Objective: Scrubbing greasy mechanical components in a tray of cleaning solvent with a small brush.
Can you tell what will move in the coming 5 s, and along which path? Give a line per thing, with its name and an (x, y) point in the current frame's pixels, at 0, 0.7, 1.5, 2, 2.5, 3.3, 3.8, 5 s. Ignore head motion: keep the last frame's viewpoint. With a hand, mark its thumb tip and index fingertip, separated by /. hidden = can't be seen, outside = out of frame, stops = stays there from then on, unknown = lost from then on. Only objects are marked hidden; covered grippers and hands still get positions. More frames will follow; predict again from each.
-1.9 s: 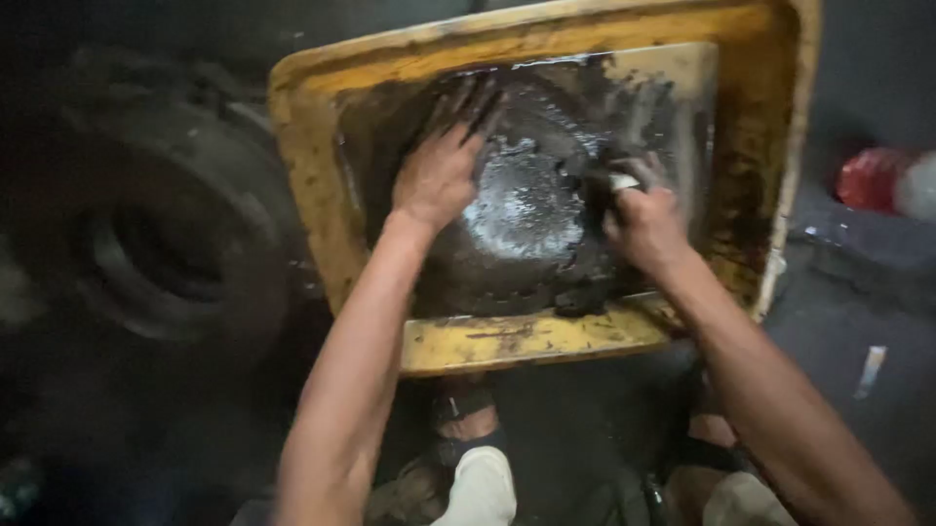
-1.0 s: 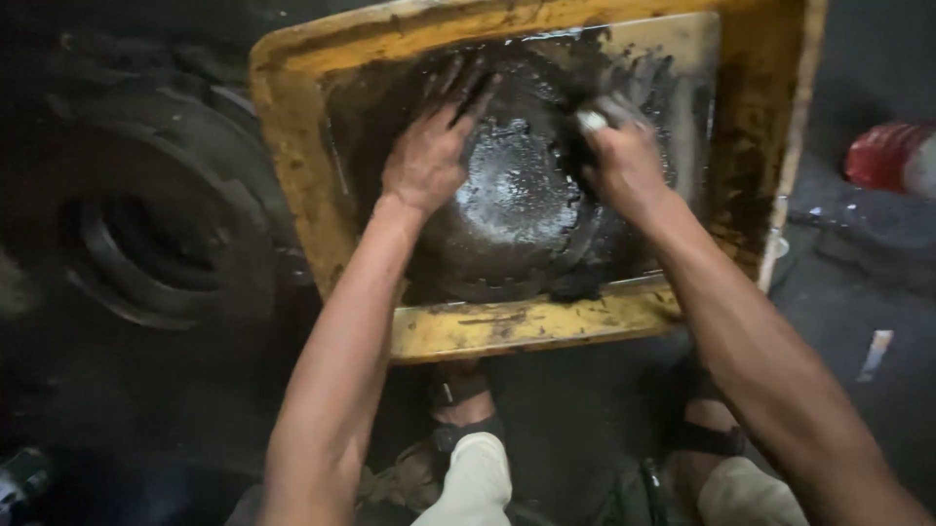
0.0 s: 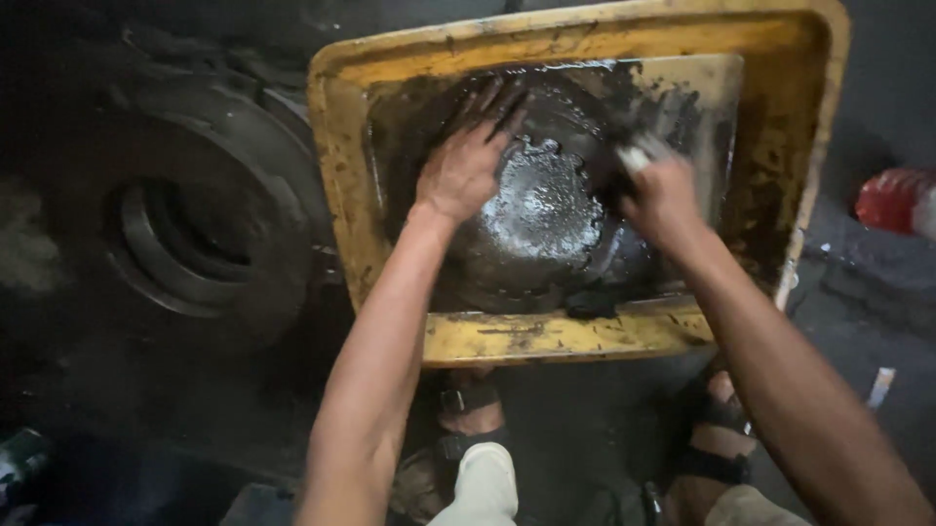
small dark scrubbing brush: (614, 167) (605, 152) (617, 195) (655, 154) (638, 204) (632, 179) (624, 211) (630, 142)
left hand: (486, 149)/(530, 93) (503, 153)/(522, 92) (489, 142)/(518, 94) (477, 139)/(507, 103) (481, 129)/(519, 79) (471, 128)/(506, 81) (467, 131)/(509, 68) (473, 129)/(508, 81)
right hand: (625, 202)/(620, 177) (613, 180)/(611, 169) (624, 216)/(632, 212) (655, 177)/(664, 173) (647, 221)/(644, 205) (636, 202)/(641, 187) (634, 229)/(636, 216) (632, 183)/(629, 172)

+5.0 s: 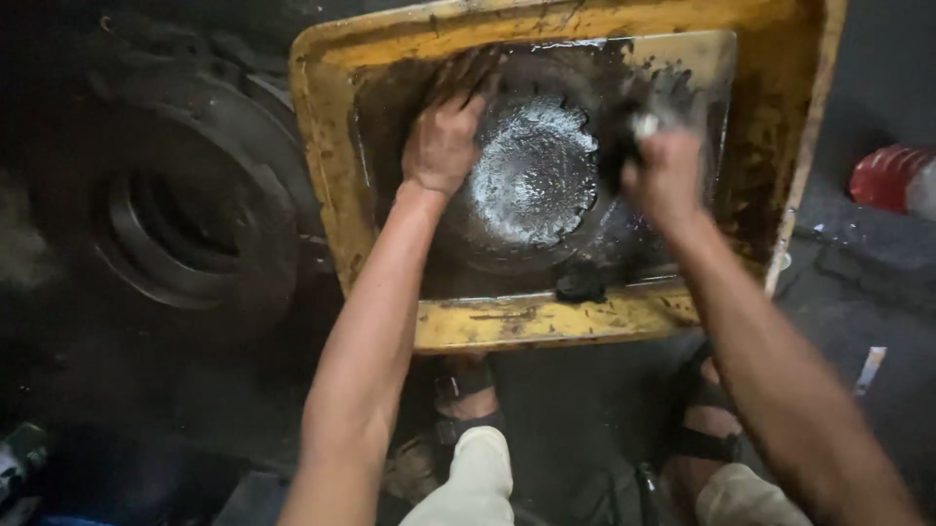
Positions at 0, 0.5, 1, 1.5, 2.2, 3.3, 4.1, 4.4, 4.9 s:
toothed metal ring plate: (522, 165) (519, 183) (480, 236) (473, 211) (468, 213) (459, 213) (466, 206) (457, 209) (457, 212)
small dark scrubbing brush: (626, 129) (724, 207) (584, 201) (582, 205) (516, 197) (586, 169) (587, 140) (578, 185) (576, 156)
left hand: (466, 115)/(502, 65) (445, 111)/(456, 85) (436, 170)/(415, 122) (453, 159)/(424, 107) (434, 165)/(425, 118) (422, 169)/(419, 113) (418, 178)/(420, 110) (428, 170)/(421, 117) (434, 166)/(414, 115)
right hand: (627, 171)/(624, 160) (697, 214)/(692, 199) (588, 223)/(594, 214) (589, 221)/(577, 189) (534, 215)/(517, 195) (597, 194)/(586, 175) (590, 168)/(588, 153) (586, 208)/(574, 179) (583, 188)/(581, 165)

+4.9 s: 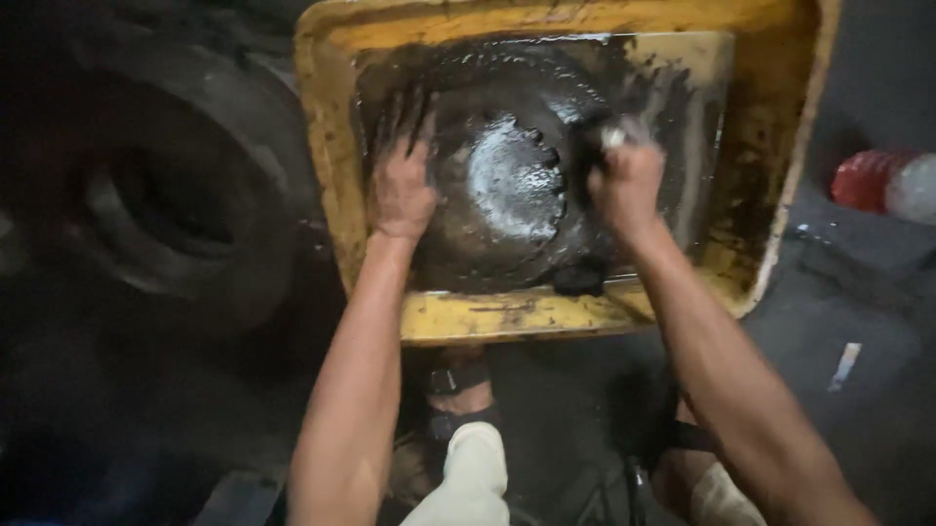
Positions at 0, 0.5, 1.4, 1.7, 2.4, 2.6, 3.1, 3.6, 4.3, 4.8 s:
toothed metal ring plate: (488, 187) (493, 183) (502, 151) (487, 154) (499, 163) (495, 160) (494, 159) (489, 153) (679, 182) (537, 166)
small dark scrubbing brush: (592, 143) (594, 139) (663, 200) (618, 185) (576, 221) (604, 169) (558, 234) (765, 214) (877, 216) (717, 188)
left hand: (450, 149)/(433, 95) (439, 155)/(434, 92) (411, 159)/(385, 99) (420, 192)/(392, 132) (438, 184)/(398, 125) (455, 174)/(395, 130) (440, 176)/(405, 120) (562, 217)/(542, 176) (684, 209)/(630, 144) (452, 166)/(465, 155)
right hand: (597, 176)/(597, 152) (597, 164)/(602, 158) (636, 204)/(636, 189) (618, 199)/(610, 182) (584, 243)/(578, 203) (612, 193)/(616, 187) (566, 250)/(563, 214) (751, 194)/(762, 191) (918, 200)/(927, 175) (688, 193)/(685, 175)

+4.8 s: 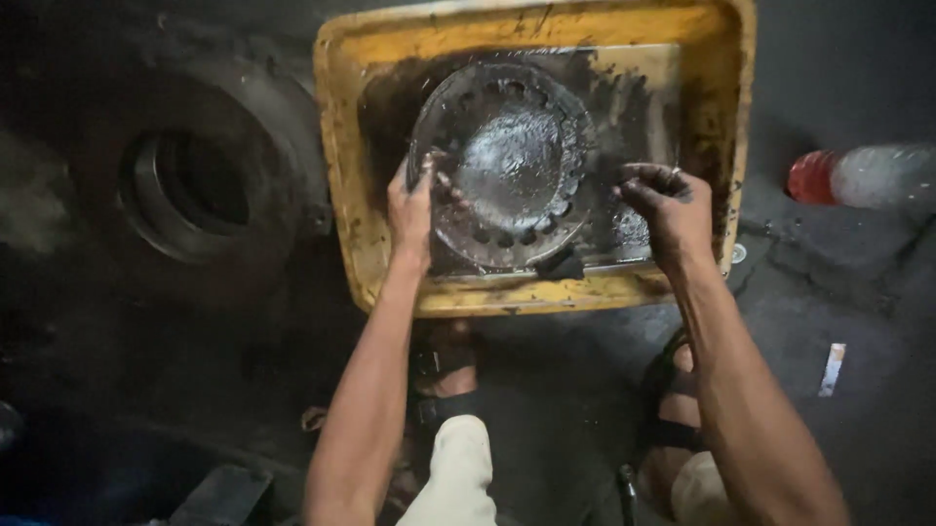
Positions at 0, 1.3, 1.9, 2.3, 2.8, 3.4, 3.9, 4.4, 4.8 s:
toothed metal ring plate: (503, 164) (497, 161) (500, 159) (501, 156) (502, 155) (501, 151) (517, 157) stops
small dark scrubbing brush: (654, 183) (593, 217) (592, 217) (596, 208) (590, 208) (603, 181) (606, 205) (623, 184) (623, 180)
left hand: (431, 161)/(443, 154) (428, 163)/(439, 140) (444, 146)/(453, 143) (446, 153)/(453, 160) (452, 154)/(459, 154) (454, 152)/(455, 148) (465, 156)/(458, 139) (469, 169)/(461, 158) (466, 160)/(462, 151)
right hand: (631, 189)/(627, 174) (601, 223)/(597, 209) (590, 212)/(584, 195) (594, 221)/(585, 206) (586, 218)/(576, 203) (597, 198)/(603, 183) (603, 208)/(595, 194) (622, 200)/(623, 190) (622, 196)/(614, 174)

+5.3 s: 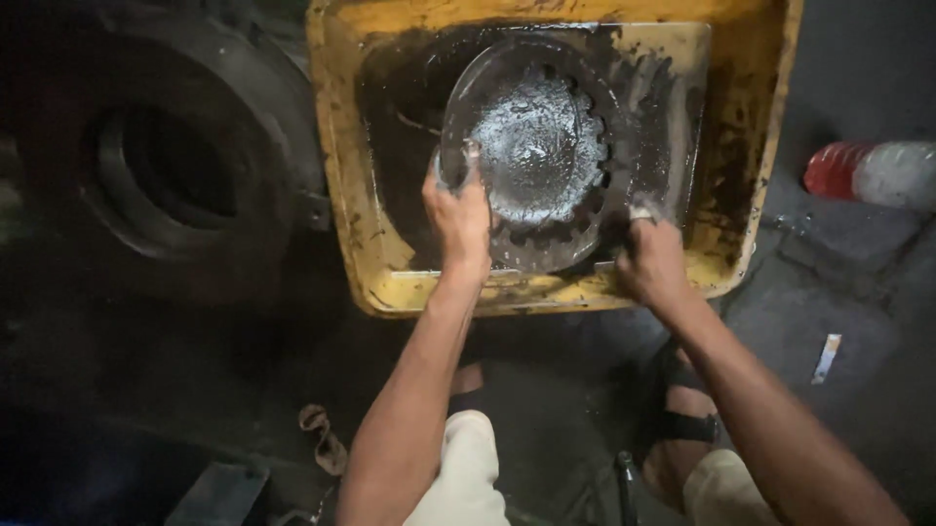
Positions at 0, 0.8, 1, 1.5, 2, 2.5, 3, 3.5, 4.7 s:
small dark scrubbing brush: (620, 228) (618, 221) (632, 200) (608, 237) (616, 227) (619, 197) (626, 204) (618, 224) (624, 187)
left hand: (473, 150)/(472, 143) (461, 147)/(459, 138) (465, 152)/(469, 147) (461, 156)/(457, 156) (469, 147)/(467, 144) (462, 157)/(466, 155) (469, 157)/(471, 154) (461, 160)/(461, 149) (454, 160)/(451, 153)
right hand: (626, 234)/(618, 212) (617, 235)/(613, 217) (629, 211)/(639, 186) (606, 254)/(616, 229) (615, 237)/(623, 207) (619, 217)/(630, 190) (624, 213)/(616, 195) (619, 234)/(609, 216) (621, 200)/(622, 190)

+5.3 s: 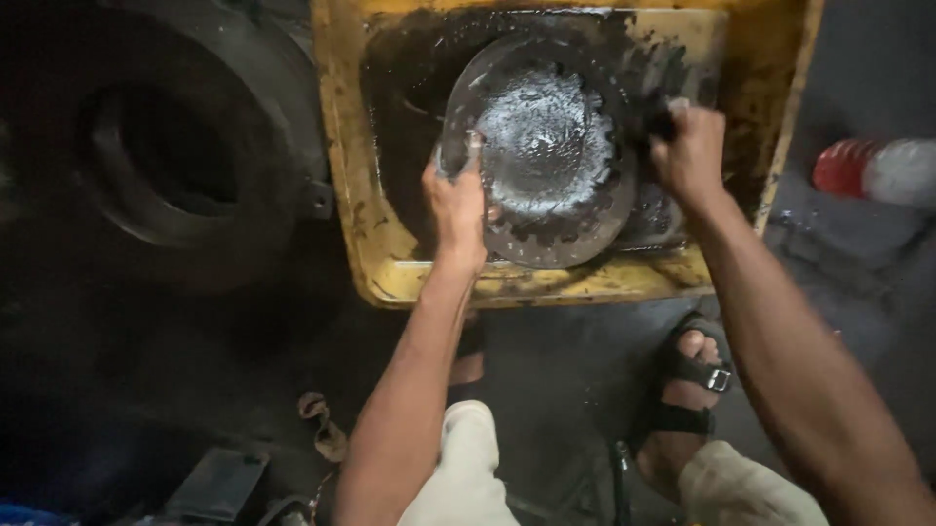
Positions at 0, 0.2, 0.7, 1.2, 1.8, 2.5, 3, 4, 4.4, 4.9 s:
toothed metal ring plate: (538, 149) (536, 147) (541, 145) (542, 141) (550, 143) (542, 140) (537, 141) (511, 121) (500, 113) (495, 114)
small dark scrubbing brush: (658, 123) (648, 189) (646, 180) (639, 185) (639, 193) (619, 222) (644, 161) (611, 217) (739, 113) (687, 163)
left hand: (475, 140)/(473, 134) (470, 139)/(469, 138) (476, 140)/(475, 136) (474, 139)/(474, 135) (482, 133)/(480, 134) (473, 137)/(466, 129) (471, 144)/(474, 151) (442, 132)/(443, 127) (431, 128)/(426, 125) (428, 120)/(429, 120)
right hand: (654, 139)/(656, 132) (652, 201)/(656, 186) (648, 195)/(646, 178) (644, 207)/(646, 180) (645, 206)/(652, 179) (625, 209)/(635, 188) (641, 187)/(649, 171) (619, 242)/(622, 224) (732, 133)/(741, 106) (684, 175)/(683, 162)

